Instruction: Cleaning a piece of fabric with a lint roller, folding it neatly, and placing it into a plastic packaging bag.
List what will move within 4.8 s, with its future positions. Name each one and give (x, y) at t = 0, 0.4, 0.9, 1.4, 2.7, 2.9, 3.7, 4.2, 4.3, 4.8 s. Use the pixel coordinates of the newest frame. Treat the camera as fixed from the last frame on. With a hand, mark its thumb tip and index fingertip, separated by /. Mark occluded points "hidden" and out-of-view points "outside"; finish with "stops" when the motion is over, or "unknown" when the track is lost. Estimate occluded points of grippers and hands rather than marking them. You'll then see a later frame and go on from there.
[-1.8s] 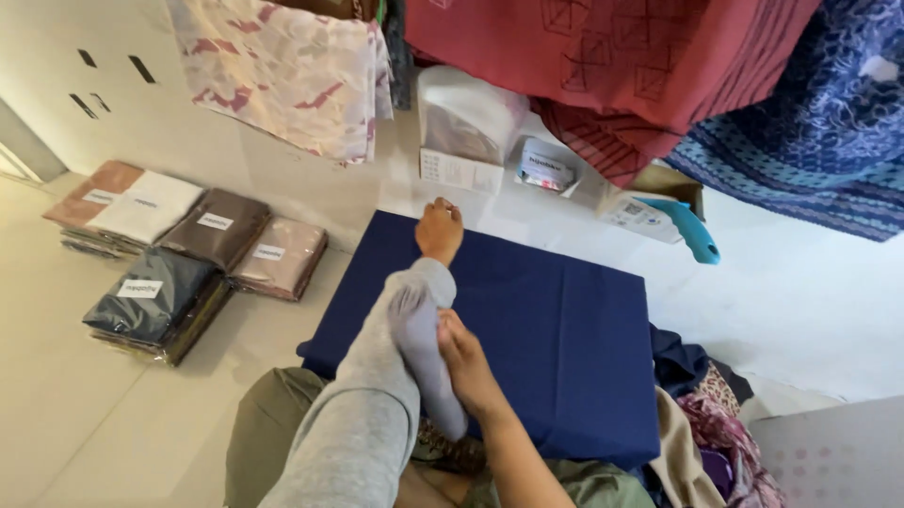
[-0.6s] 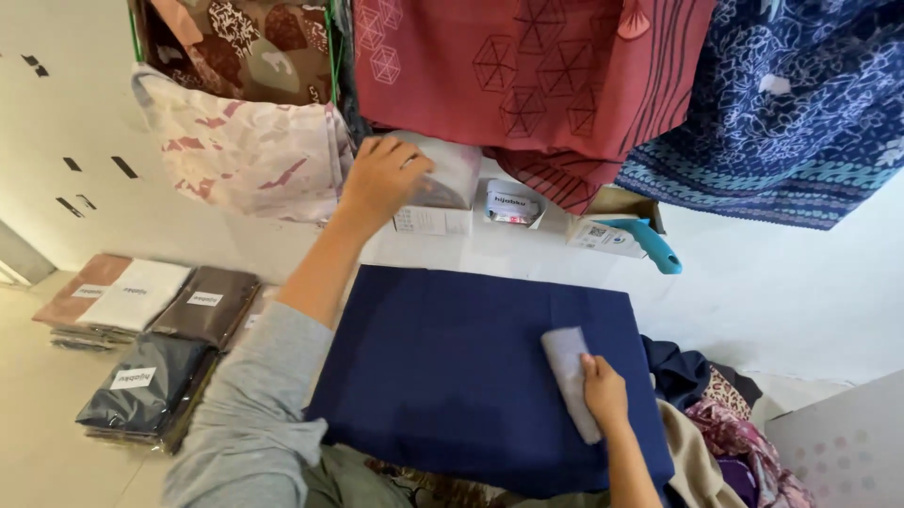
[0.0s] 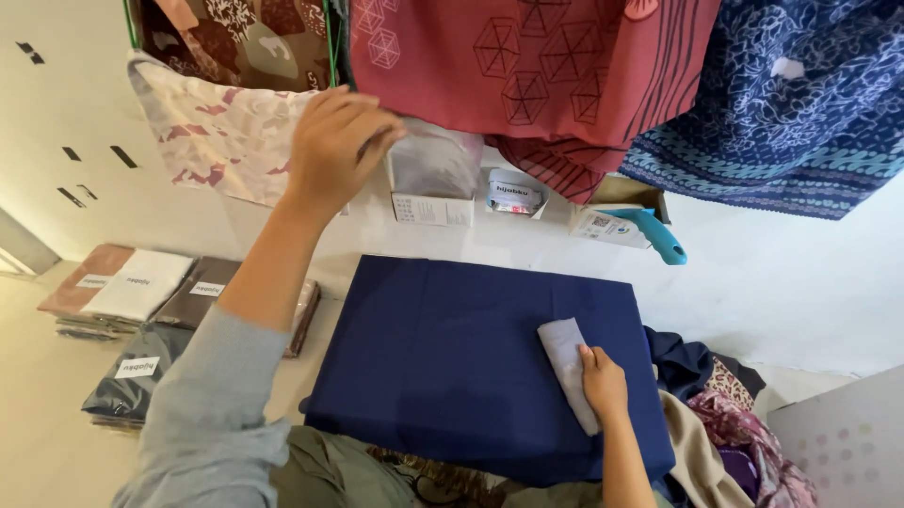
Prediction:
folded grey fabric: (569, 373) (570, 373) (581, 354) (567, 335) (548, 370) (562, 367) (579, 366) stops
clear plastic bag: (421, 152) (423, 333) (454, 361) (432, 359) (434, 331) (435, 333) (435, 333) (470, 304) (456, 327) (455, 342)
left hand: (406, 135)/(395, 137) (472, 380)/(462, 375) (476, 371)/(478, 365) (443, 369)/(438, 364) (478, 336)/(482, 332) (478, 342)/(483, 337) (444, 304)/(446, 297) (460, 322)/(462, 331) (456, 336)/(456, 342) (470, 358)/(450, 358)
right hand: (583, 345)/(581, 358) (586, 344)/(587, 358) (603, 331)/(607, 344) (582, 307)/(592, 320) (553, 348)/(556, 349) (570, 345)/(571, 347) (591, 342)/(595, 352) (592, 346)/(599, 355) (593, 345)/(598, 353) (588, 345)/(590, 339)

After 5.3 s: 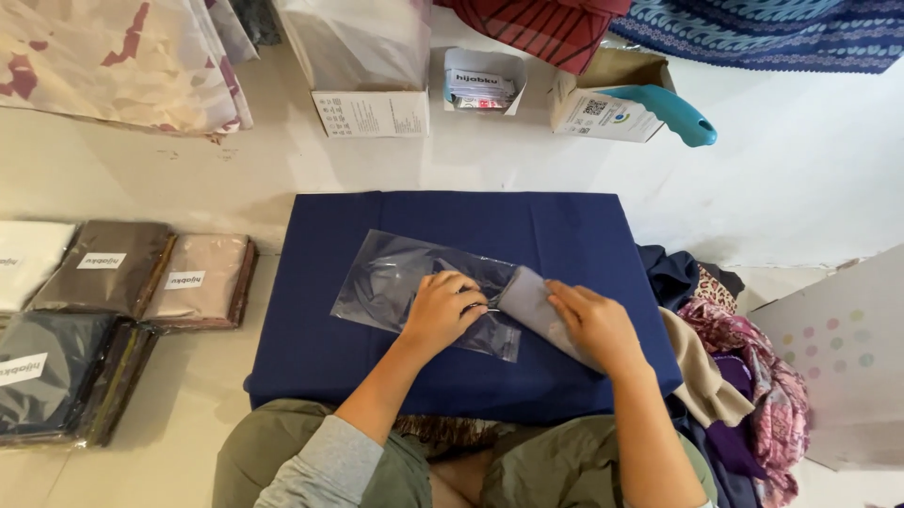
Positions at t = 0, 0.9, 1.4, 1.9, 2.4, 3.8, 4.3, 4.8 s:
folded grey fabric: (548, 315) (526, 310) (532, 296) (525, 313) (521, 315) (460, 289) (436, 287) (431, 277)
clear plastic bag: (428, 294) (464, 274) (475, 281) (475, 292) (479, 296) (455, 287) stops
left hand: (483, 309)/(481, 304) (485, 296)/(488, 285) (479, 285)/(468, 294) (392, 269)/(350, 287) (386, 267)/(340, 261) (519, 322)/(521, 280) (504, 313)/(499, 276) (498, 305)/(499, 271)
right hand: (551, 297)/(548, 287) (523, 306)/(521, 287) (520, 295)/(525, 262) (521, 356)/(523, 304) (518, 344)/(488, 312) (500, 349)/(494, 318) (493, 345)/(484, 337) (479, 334)/(467, 315)

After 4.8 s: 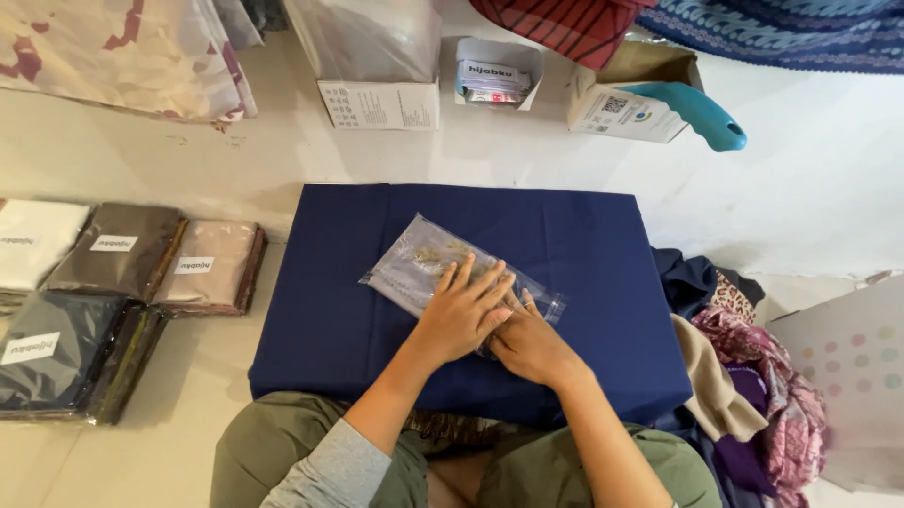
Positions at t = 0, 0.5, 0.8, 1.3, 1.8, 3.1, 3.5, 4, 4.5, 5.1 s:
folded grey fabric: (439, 278) (456, 286) (467, 281) (482, 281) stops
clear plastic bag: (459, 288) (470, 303) (479, 311) (479, 309) (478, 310) (479, 284) stops
left hand: (507, 311)/(510, 275) (463, 297)/(463, 259) (454, 274)/(447, 239) (458, 295)/(461, 265) (414, 346)/(430, 346) (426, 331)/(423, 322) (433, 326)/(420, 284) (484, 276)/(474, 242) stops
right hand: (487, 339)/(475, 318) (559, 309)/(561, 284) (539, 322)/(527, 307) (536, 351)/(522, 335) (525, 365)/(522, 364) (533, 327)/(529, 331) (534, 324)/(533, 328) (516, 296)/(525, 262) (480, 270)/(483, 239) (480, 273)/(480, 243)

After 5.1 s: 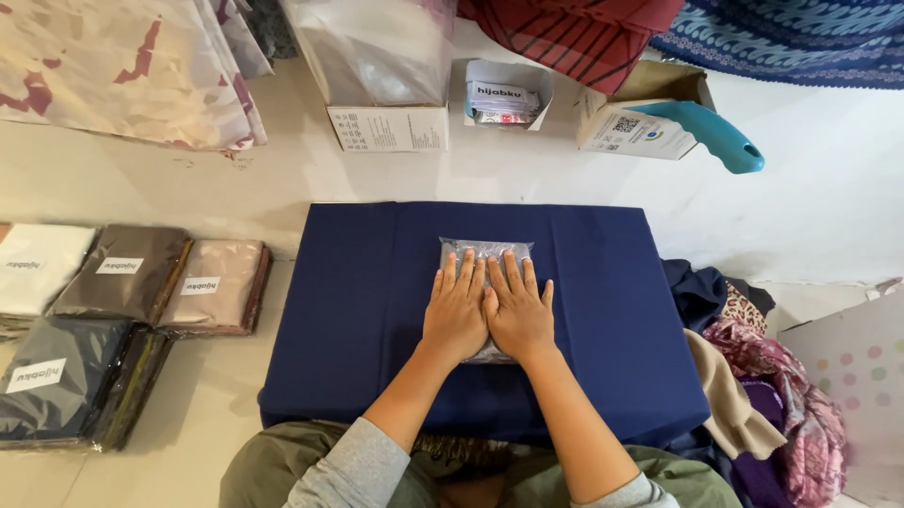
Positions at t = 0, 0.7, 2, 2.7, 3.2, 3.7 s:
folded grey fabric: (486, 299) (485, 300) (503, 306) (497, 317) (409, 314) (426, 296)
clear plastic bag: (486, 299) (485, 300) (503, 304) (497, 317) (440, 313) (446, 295)
left hand: (488, 297)/(482, 262) (485, 299)/(481, 263) (454, 320)/(451, 307) (450, 310)/(444, 269) (455, 315)/(450, 281) (428, 295)/(417, 268)
right hand: (489, 293)/(488, 262) (487, 293)/(487, 264) (544, 318)/(550, 303) (572, 291)/(585, 289) (612, 334)/(611, 332) outside

